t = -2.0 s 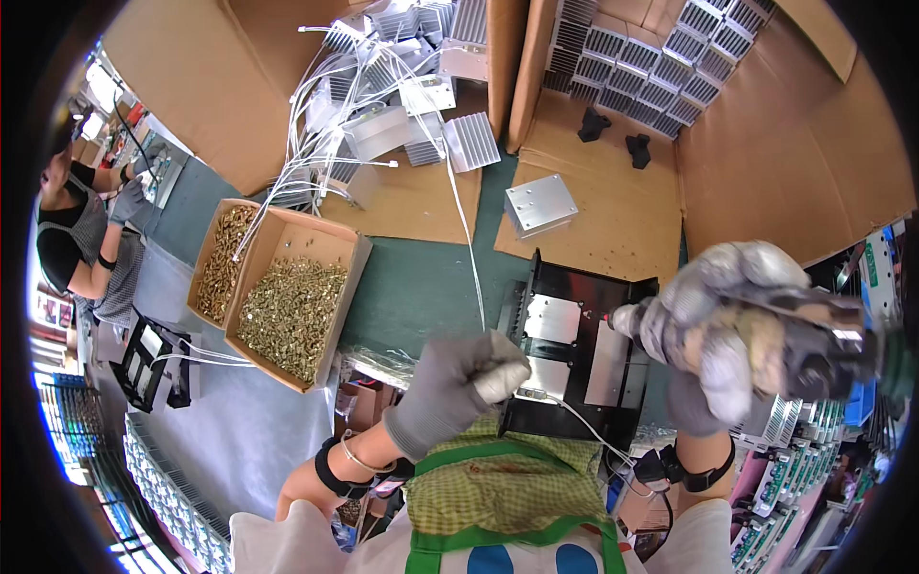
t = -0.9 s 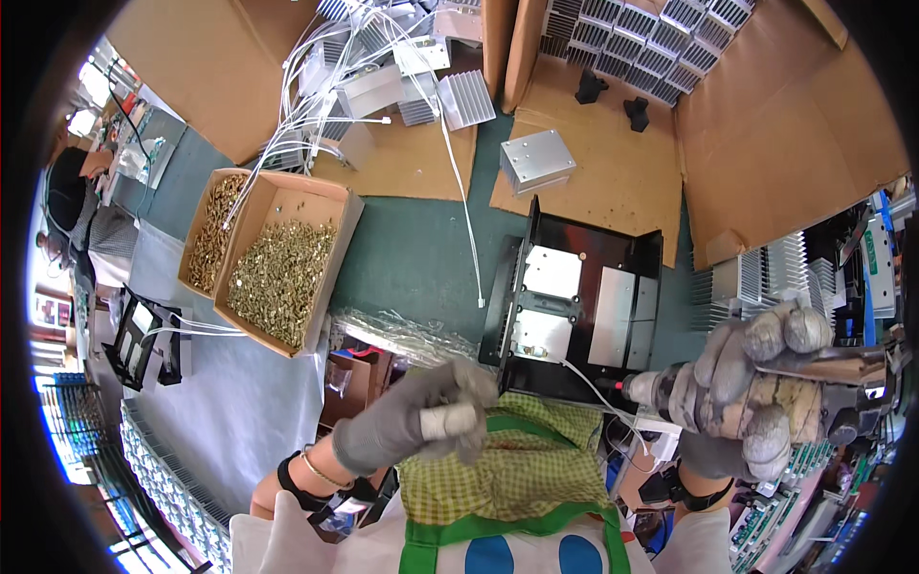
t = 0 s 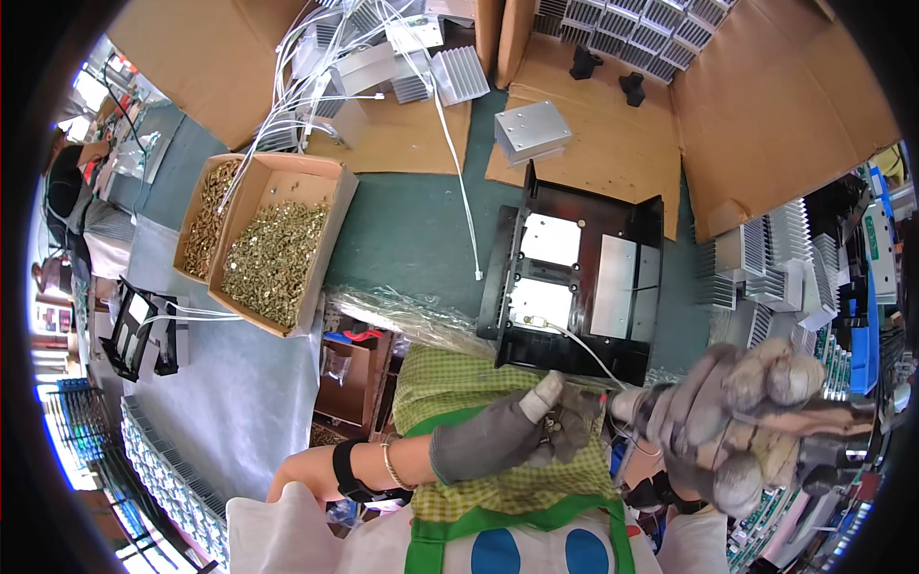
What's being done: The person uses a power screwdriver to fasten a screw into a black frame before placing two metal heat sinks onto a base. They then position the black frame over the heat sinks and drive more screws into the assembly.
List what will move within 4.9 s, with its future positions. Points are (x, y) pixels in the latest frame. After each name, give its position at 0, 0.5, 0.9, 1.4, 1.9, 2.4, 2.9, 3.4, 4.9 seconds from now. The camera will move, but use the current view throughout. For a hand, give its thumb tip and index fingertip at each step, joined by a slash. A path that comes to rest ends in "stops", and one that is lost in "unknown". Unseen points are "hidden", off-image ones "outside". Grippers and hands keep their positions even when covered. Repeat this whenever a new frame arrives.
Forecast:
pneumatic power screwdriver: (761, 435) (754, 366) (773, 437) (760, 441) (739, 370) (735, 363) (717, 333) (761, 440) (768, 204)
left hand: (569, 394)/(588, 426) (565, 405)/(579, 410) (569, 377)/(585, 415) (568, 380)/(580, 419) (594, 376)/(616, 381) (587, 381)/(602, 362) (587, 390)/(604, 394) (577, 376)/(618, 401) (558, 423)/(579, 424)
right hand: (731, 477)/(790, 354) (671, 379)/(720, 289) (786, 435)/(794, 357) (782, 452)/(795, 390) (679, 404)/(691, 276) (677, 415)/(694, 289) (630, 350)/(664, 219) (728, 497)/(777, 368) (743, 171)/(745, 130)

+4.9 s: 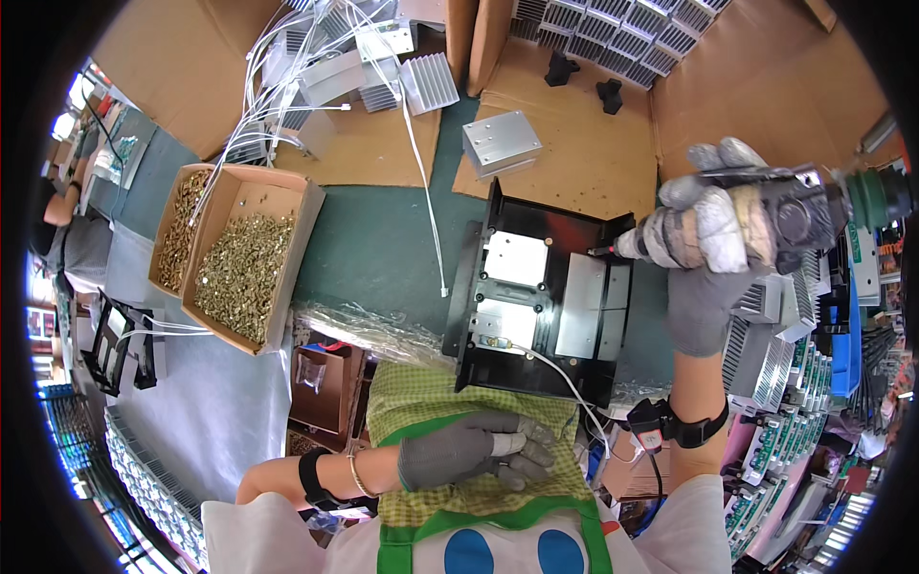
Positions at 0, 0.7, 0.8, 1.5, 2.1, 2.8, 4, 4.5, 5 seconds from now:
pneumatic power screwdriver: (747, 225) (750, 415) (746, 432) (698, 483) (613, 353) (623, 508) (655, 492) (659, 473) (676, 504)
left hand: (526, 439)/(548, 438) (514, 407)/(527, 424) (515, 406)/(530, 425) (509, 400)/(541, 421) (508, 416)/(529, 419) (484, 387)/(505, 417) (480, 382)/(527, 411) (480, 385)/(519, 409) (493, 406)/(512, 423)
right hand: (721, 191)/(726, 146) (779, 409)/(797, 257) (771, 424)/(791, 274) (686, 507)/(737, 361) (479, 387)/(487, 265) (570, 545)/(607, 385) (574, 523)/(641, 371) (625, 518)/(685, 340) (655, 537)/(738, 377)

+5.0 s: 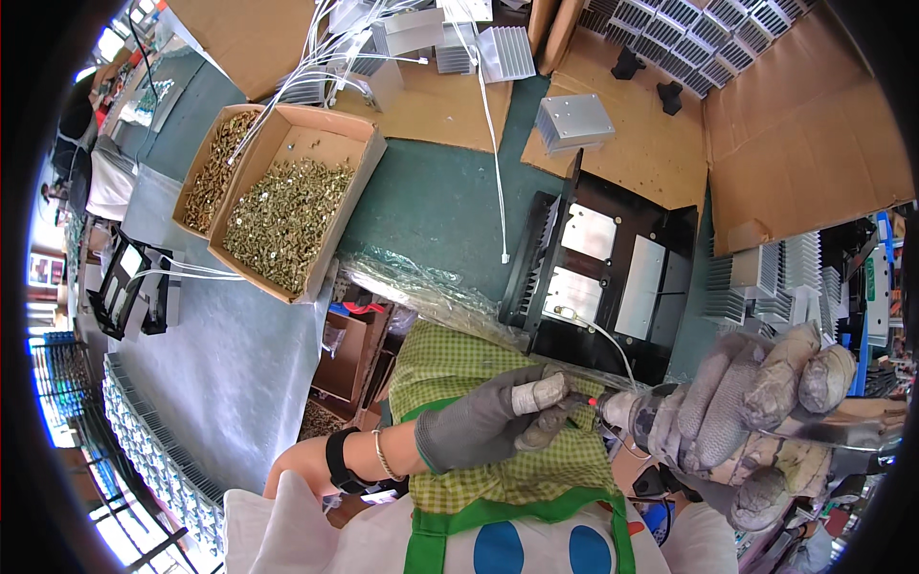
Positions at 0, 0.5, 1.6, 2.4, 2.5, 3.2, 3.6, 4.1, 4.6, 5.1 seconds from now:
pneumatic power screwdriver: (768, 452) (769, 458) (785, 358) (693, 190) (724, 203) (776, 433) (791, 297) (706, 155) (686, 157) (668, 161)
left hand: (557, 376)/(568, 397) (557, 379)/(571, 405) (553, 390)/(571, 410) (557, 389)/(573, 386) (558, 385)/(571, 385) (556, 361)/(575, 385) (566, 401)/(593, 394) (558, 386)/(568, 401) (558, 381)/(563, 390) (554, 379)/(568, 380)
right hand: (742, 492)/(818, 333) (753, 504)/(829, 359) (806, 389)/(773, 359) (579, 215)/(588, 142) (627, 227)/(613, 144) (739, 420)/(709, 294) (788, 332)/(727, 197) (627, 182)/(608, 99) (726, 177)/(602, 111) (681, 180)/(588, 125)

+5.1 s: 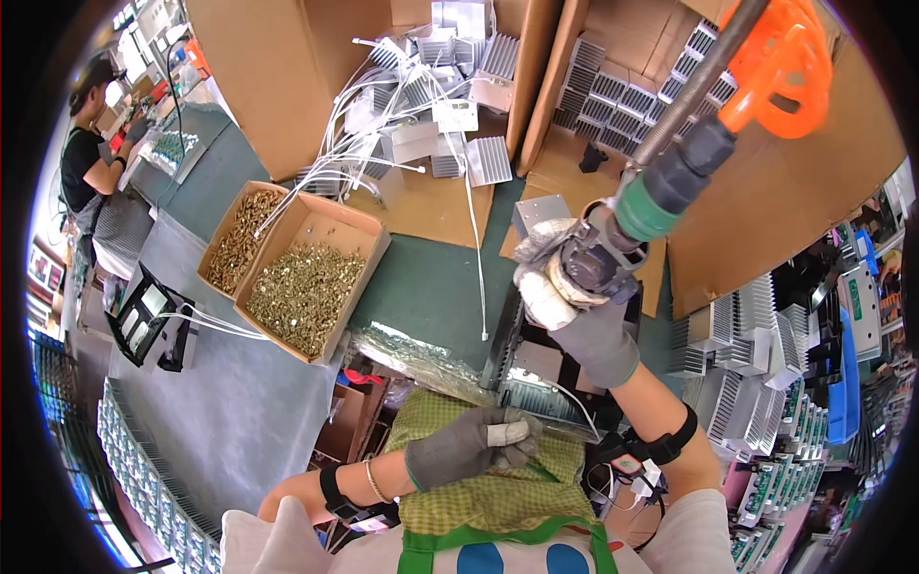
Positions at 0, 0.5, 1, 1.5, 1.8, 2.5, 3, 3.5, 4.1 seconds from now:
pneumatic power screwdriver: (600, 251) (720, 377) (691, 436) (664, 229) (637, 201) (600, 197) (699, 183) (686, 227) (686, 227)
left hand: (525, 428)/(539, 430) (518, 412)/(532, 435) (523, 415)/(542, 438) (524, 409)/(555, 431) (524, 411)/(545, 448) (531, 408)/(553, 447) (381, 343)/(403, 368) (488, 267)/(498, 247) (573, 318)/(562, 251)
right hand: (601, 267)/(540, 230) (675, 390)/(693, 271) (646, 448)/(639, 338) (603, 247)/(616, 192) (564, 227)/(587, 178) (553, 230)/(536, 194) (664, 199)/(654, 177) (678, 278)/(663, 270) (732, 268)/(708, 237)

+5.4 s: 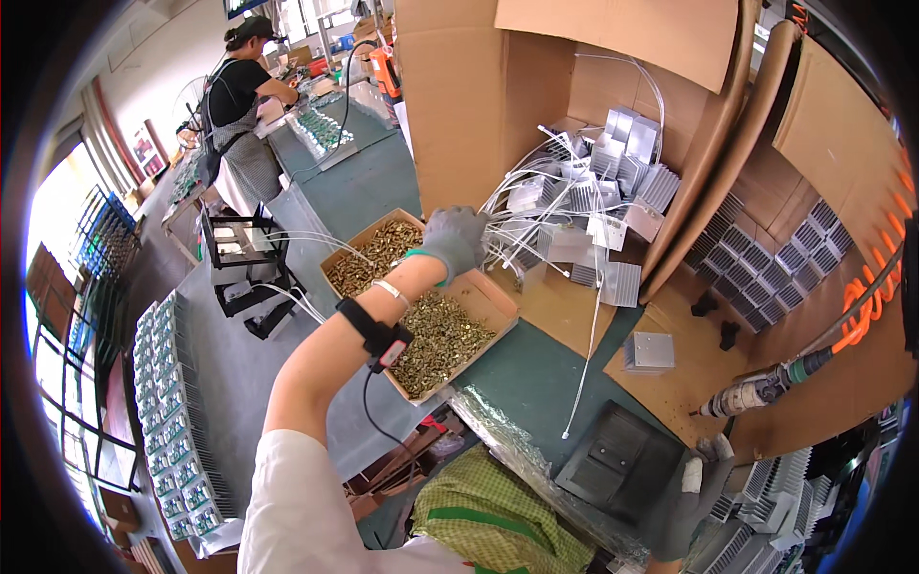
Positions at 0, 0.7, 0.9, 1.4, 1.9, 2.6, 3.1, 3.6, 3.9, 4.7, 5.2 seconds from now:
metal heat sink with white wire: hidden (466, 197) (458, 141) (597, 308) (636, 387) (417, 198) (596, 553) (627, 539) (611, 485) (596, 470) (605, 470)
left hand: (490, 241)/(484, 222) (481, 212)/(447, 177) (473, 141)/(436, 120) (592, 321)/(587, 264) (546, 335)/(540, 269) (394, 184)/(415, 167) (613, 491)/(641, 520) (608, 441)/(603, 426) (582, 444)/(599, 420) (579, 435)/(596, 400) (639, 364)/(654, 322)
right hand: (698, 461)/(716, 437) (709, 476)/(723, 452) (707, 466)/(725, 441) (644, 357)/(656, 324) (633, 377)/(660, 341) (649, 430)/(678, 388) (592, 566)/(602, 564) (613, 568)/(640, 513) (598, 503)/(622, 459) (571, 486)/(611, 443) (625, 525)/(638, 498)

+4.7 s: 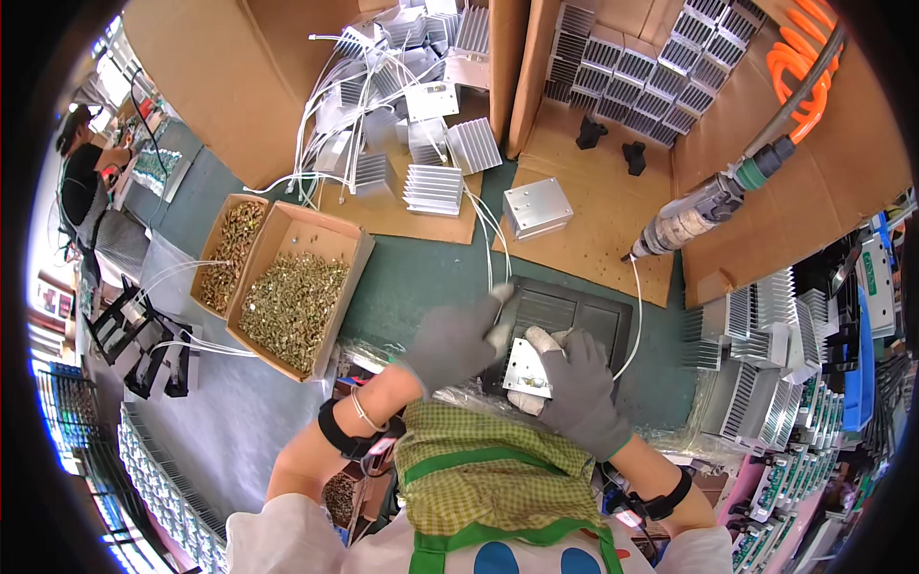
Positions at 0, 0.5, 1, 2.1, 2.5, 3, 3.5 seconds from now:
plain metal heat sink: (537, 207) (544, 204) (542, 191) (550, 311) (550, 315) (543, 315) (530, 317)
left hand: (500, 335)/(502, 287) (534, 227)/(532, 173) (524, 205)/(543, 150) (538, 331)/(552, 282) (547, 323)/(557, 282) (600, 72)/(597, 47) (591, 41)/(590, 13)
right hand: (518, 396)/(537, 332) (601, 418)/(600, 385) (628, 409)/(627, 367) (571, 297)/(575, 296) (572, 296)/(570, 292) (572, 303)/(568, 298) (555, 309)/(553, 300)

